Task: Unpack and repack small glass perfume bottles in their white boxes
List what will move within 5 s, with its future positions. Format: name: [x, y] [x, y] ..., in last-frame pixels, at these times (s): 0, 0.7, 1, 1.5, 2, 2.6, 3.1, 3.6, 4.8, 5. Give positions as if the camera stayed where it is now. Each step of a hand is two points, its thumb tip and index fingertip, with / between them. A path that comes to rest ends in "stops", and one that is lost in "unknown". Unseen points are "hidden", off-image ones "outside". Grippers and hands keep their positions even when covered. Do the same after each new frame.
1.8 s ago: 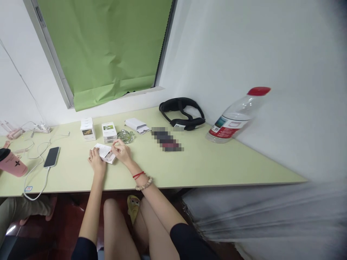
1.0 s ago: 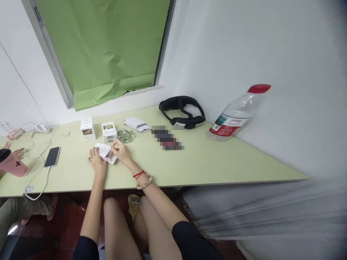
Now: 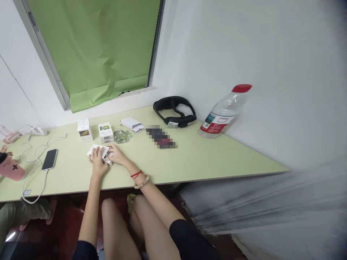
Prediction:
white box with flower picture: [98, 152] [96, 150] [92, 150] [92, 150] [92, 150] [84, 153] stops
left hand: [104, 162]/[104, 148] [104, 154]/[105, 148] [99, 153]/[99, 147] [99, 152]/[97, 147] [98, 153]/[96, 148] [102, 154]/[103, 151] [107, 155]/[104, 148] [108, 155]/[105, 149] stops
right hand: [105, 158]/[104, 153] [107, 153]/[105, 151] [106, 151]/[105, 149] [108, 146]/[107, 146] unknown

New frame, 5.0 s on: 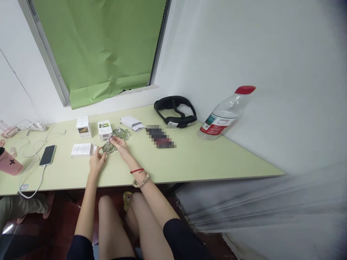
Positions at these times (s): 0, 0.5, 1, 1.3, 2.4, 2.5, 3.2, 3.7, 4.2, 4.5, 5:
right hand: [110, 139]/[109, 137] [110, 138]/[109, 137] [112, 138]/[110, 136] [110, 141]/[107, 140] [128, 133]/[128, 136] [129, 133]/[128, 136] [126, 139]/[127, 138] [127, 141]/[128, 139] [128, 142]/[134, 136] stops

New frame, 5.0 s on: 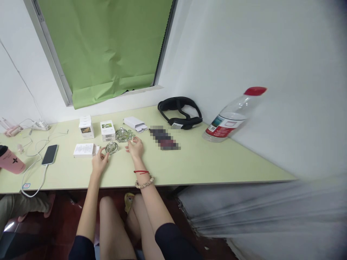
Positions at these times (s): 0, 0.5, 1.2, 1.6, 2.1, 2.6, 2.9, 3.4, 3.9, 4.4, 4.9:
coiled green cable: [111, 147] [111, 148] [111, 148] [111, 148] [111, 147] [112, 148] [112, 148] [112, 148] [114, 149] [119, 143] [123, 138]
right hand: [129, 141]/[134, 136] [134, 136]/[133, 138] [131, 139]/[131, 136] [131, 138]/[131, 137] [130, 142]/[128, 142] [132, 142]/[130, 143] [131, 141]/[129, 145] [132, 144]/[130, 140] [113, 144]/[114, 140] [116, 141]/[121, 137] [121, 141]/[126, 135]

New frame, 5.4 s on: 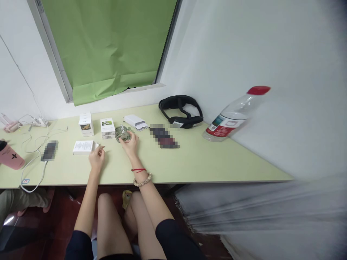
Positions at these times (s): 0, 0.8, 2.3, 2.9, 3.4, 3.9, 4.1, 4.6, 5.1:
white box with flower picture: [83, 147] [94, 145] [97, 145] [98, 144] [100, 144] [101, 142] [100, 142] [99, 141] [95, 143]
white cardboard inner tray: hidden hidden hidden [107, 149] [108, 147] [110, 140] [111, 138] [112, 136] [120, 131]
left hand: [101, 150]/[103, 148] [100, 151]/[100, 144] [107, 154]/[105, 144] [106, 152]/[105, 144] [103, 152]/[102, 142] [97, 150]/[98, 142] [97, 149]/[97, 141] [95, 150]/[95, 142] [93, 152]/[92, 143]
right hand: [120, 139]/[127, 131] [109, 145]/[110, 145] [110, 150]/[107, 145] [111, 148]/[108, 145] [113, 144]/[109, 143] [118, 138]/[116, 138] [121, 137]/[118, 138] [123, 137]/[121, 136] [134, 134]/[133, 135]

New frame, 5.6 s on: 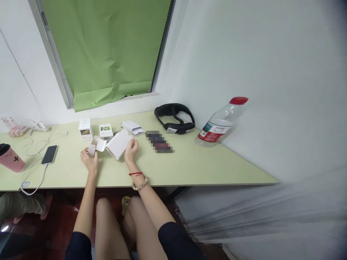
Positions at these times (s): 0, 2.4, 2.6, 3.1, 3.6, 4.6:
white box with flower picture: [93, 147] [97, 135] [100, 136] [103, 138] [103, 137] [111, 116]
white cardboard inner tray: [119, 144] [143, 115] [136, 123] [132, 129] [136, 128] hidden
left hand: [95, 151]/[89, 150] [99, 139]/[97, 142] [102, 140]/[99, 142] [104, 143]/[102, 145] [102, 142]/[100, 141] [105, 144]/[106, 141]
right hand: [133, 139]/[129, 143] [143, 124]/[141, 123] [141, 126]/[137, 124] [139, 130]/[137, 131] [145, 127]/[136, 132] [109, 113]/[111, 109]

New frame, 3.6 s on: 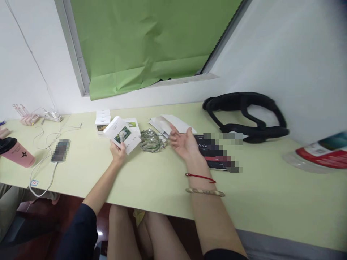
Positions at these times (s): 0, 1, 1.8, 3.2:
white box with flower picture: [123, 135] [141, 108] [139, 112] [133, 119]
white cardboard inner tray: [175, 126] hidden [175, 116] [175, 116]
left hand: [122, 142]/[118, 139] [126, 146]/[129, 142] [126, 145]/[129, 144] [126, 145]/[126, 130]
right hand: [187, 124]/[171, 130] [140, 104]/[143, 97] [153, 103]/[149, 101] [136, 128]/[132, 120]

